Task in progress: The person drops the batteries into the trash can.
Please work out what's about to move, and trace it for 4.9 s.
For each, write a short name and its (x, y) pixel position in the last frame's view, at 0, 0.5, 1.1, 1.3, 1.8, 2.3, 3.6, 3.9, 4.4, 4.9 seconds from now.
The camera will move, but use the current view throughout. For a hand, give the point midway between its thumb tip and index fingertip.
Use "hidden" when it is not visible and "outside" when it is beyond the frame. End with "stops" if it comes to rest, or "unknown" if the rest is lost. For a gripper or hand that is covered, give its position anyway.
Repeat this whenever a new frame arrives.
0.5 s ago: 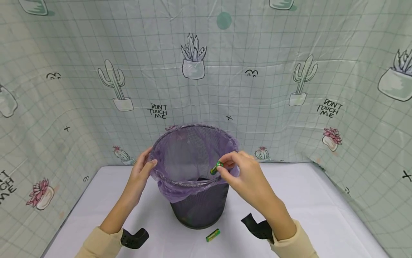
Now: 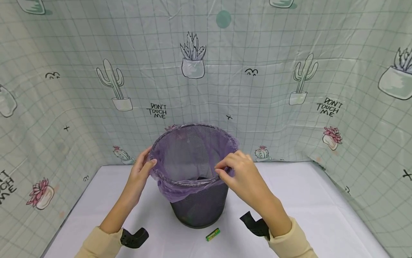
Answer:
green AA battery: (213, 234) (213, 234) (213, 234) (213, 234) (213, 234) (213, 234) (213, 238) (213, 238) (214, 236) (215, 223)
right hand: (219, 171) (220, 171) (233, 185) (230, 196) (223, 216) (220, 229) (220, 237) (220, 238) (221, 235) (222, 223)

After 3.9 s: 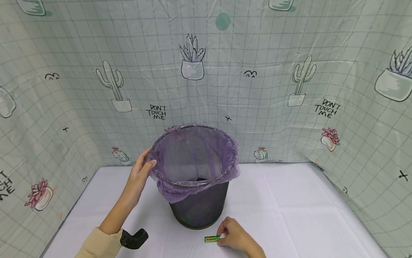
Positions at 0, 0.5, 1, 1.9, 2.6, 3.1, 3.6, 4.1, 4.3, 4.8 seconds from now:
green AA battery: (212, 239) (214, 236) (214, 224) (225, 203) (224, 185) (218, 176) (213, 173) (211, 176) (209, 185) (204, 206)
right hand: (219, 238) (220, 235) (221, 224) (228, 200) (229, 181) (223, 171) (216, 169) stops

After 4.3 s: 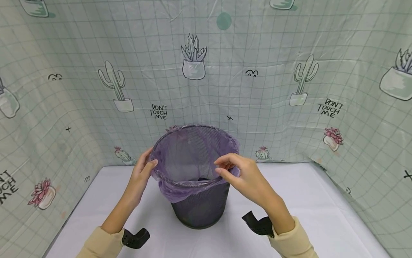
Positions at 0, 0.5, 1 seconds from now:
green AA battery: (210, 184) (205, 205) (205, 205)

